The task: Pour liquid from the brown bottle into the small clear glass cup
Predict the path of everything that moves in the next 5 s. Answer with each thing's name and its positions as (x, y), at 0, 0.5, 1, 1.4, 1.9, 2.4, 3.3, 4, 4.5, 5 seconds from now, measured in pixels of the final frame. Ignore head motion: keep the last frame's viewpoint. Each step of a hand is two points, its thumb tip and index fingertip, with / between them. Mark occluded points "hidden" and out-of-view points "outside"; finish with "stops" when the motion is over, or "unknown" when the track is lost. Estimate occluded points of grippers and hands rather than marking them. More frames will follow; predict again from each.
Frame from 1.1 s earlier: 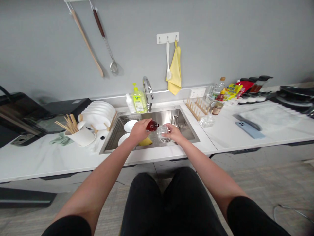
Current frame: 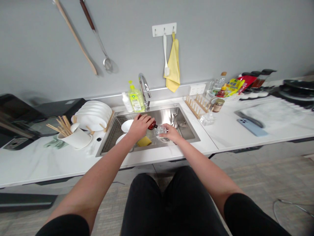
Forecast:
brown bottle with white label: (149, 123) (150, 122) (152, 121) (153, 121) (154, 120) (154, 120) (150, 124) (131, 136) (59, 165) (57, 155)
small clear glass container: (161, 131) (161, 132) (161, 132) (161, 132) (161, 132) (161, 132) (161, 132) (165, 133) (166, 136) (166, 136)
left hand: (146, 126)/(155, 120) (148, 125)/(157, 120) (150, 125)/(159, 120) (151, 125)/(161, 121) (152, 125)/(162, 121) (152, 125)/(161, 121) (148, 127)/(157, 120) (135, 136)/(127, 128) (72, 161)/(57, 163) (66, 159)/(52, 159)
right hand: (159, 136)/(161, 127) (158, 136)/(161, 128) (159, 136)/(161, 128) (159, 136)/(162, 127) (160, 136)/(162, 127) (160, 136)/(162, 127) (159, 136)/(161, 127) (162, 138)/(164, 129) (164, 141)/(167, 132) (164, 141)/(167, 132)

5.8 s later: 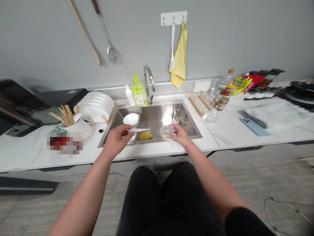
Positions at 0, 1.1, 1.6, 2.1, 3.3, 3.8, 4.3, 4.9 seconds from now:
small clear glass container: (168, 131) (170, 132) (169, 131) (170, 132) (170, 133) (201, 130) (216, 127) (215, 125)
white pump top with tube: (134, 130) (168, 128) (167, 127) (168, 126) (167, 128) (202, 127) (218, 123) hidden
left hand: (134, 133)/(132, 130) (166, 130)/(176, 130) (168, 133)/(166, 117) (169, 131)/(167, 117) (170, 131)/(168, 122) (145, 136)/(145, 130) stops
right hand: (167, 137)/(169, 127) (167, 137)/(168, 127) (167, 137)/(169, 127) (167, 137)/(169, 127) (169, 140)/(169, 129) (197, 130)/(208, 128) (211, 125)/(225, 125) (210, 125)/(218, 124)

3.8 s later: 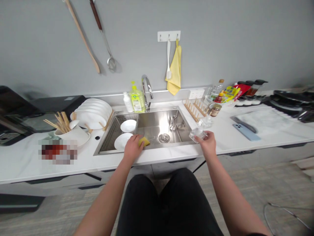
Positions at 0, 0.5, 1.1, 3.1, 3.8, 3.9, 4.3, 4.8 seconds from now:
brown bottle with white label: (53, 151) (53, 151) (53, 151) (53, 151) (53, 151) (53, 151) (57, 153) (151, 157)
small clear glass container: (197, 135) (211, 132) stops
small black bottle cap: (97, 138) (97, 138) (97, 138) hidden (42, 148) (43, 148) (45, 150) (143, 145)
white pump top with tube: (198, 132) (213, 128) hidden hidden hidden hidden hidden hidden
right hand: (194, 135)/(204, 133) (207, 131)/(220, 130) (206, 131)/(213, 129) (173, 139)/(174, 139) (172, 139)/(174, 139) (172, 139)/(174, 139) (172, 139)/(173, 139) (152, 171)/(155, 141)

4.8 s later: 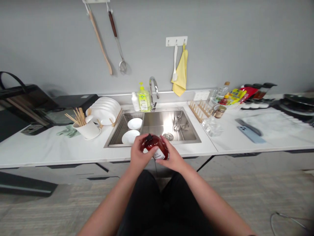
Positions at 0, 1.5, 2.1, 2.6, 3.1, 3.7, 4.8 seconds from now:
brown bottle with white label: (156, 147) (164, 150) (167, 152) (166, 150) (167, 150) (198, 140) (226, 136)
small black bottle cap: (149, 138) (155, 139) (159, 140) (158, 140) (156, 139) (198, 128) (233, 128)
left hand: (155, 147)/(147, 136) (158, 141)/(155, 137) (159, 142)/(158, 130) (156, 141)/(156, 131) (160, 139)/(160, 139) (153, 139)/(153, 140) (144, 139)/(143, 142)
right hand: (156, 162)/(160, 136) (162, 162)/(166, 140) (167, 164)/(165, 141) (165, 163)/(166, 141) (165, 162)/(167, 140) (192, 147)/(201, 135) (185, 138)/(185, 136)

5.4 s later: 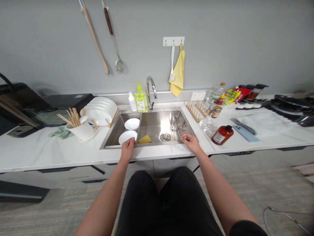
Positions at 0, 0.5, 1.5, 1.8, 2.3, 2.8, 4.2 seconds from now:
brown bottle with white label: (223, 135) (223, 135) (189, 143) (159, 151) (122, 147) (151, 161) (162, 162)
small black bottle cap: (229, 127) (229, 127) (193, 135) (153, 145) (115, 141) (143, 154) hidden
left hand: (133, 138)/(134, 145) (134, 138)/(136, 145) (146, 143)/(146, 141) (155, 145)/(158, 138) (126, 146)/(118, 137) (146, 158)/(147, 148) (155, 151)/(154, 152)
right hand: (180, 138)/(181, 139) (210, 143)/(215, 144) (183, 147)/(190, 136) (157, 162)/(157, 143) (151, 157)/(151, 143) (149, 179)/(143, 151) (163, 172)/(158, 152)

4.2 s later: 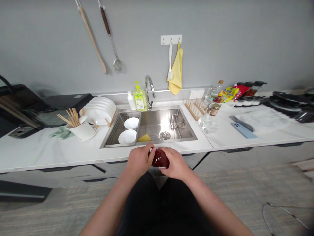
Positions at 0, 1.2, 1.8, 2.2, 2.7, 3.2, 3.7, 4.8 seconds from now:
brown bottle with white label: (160, 159) (191, 140) stops
small clear glass container: (210, 127) (210, 127) (210, 127) (210, 127) (210, 128) (215, 153) (156, 151) (157, 146)
small black bottle cap: hidden (84, 147) (91, 141) stops
white pump top with tube: hidden hidden hidden hidden hidden (218, 150) (155, 146) (155, 142)
left hand: (154, 148)/(153, 150) (91, 146)/(87, 146) (95, 142)/(91, 142) (90, 142)/(87, 142) (90, 143)/(86, 142) (114, 146)/(113, 144) (154, 151)/(155, 141) (158, 144)/(156, 134)
right hand: (162, 169)/(157, 150) (183, 146)/(191, 138) (185, 149)/(194, 135) (210, 133)/(221, 129) (205, 130)/(218, 127) (209, 160)/(217, 148) (155, 158)/(156, 144) (155, 154)/(155, 138)

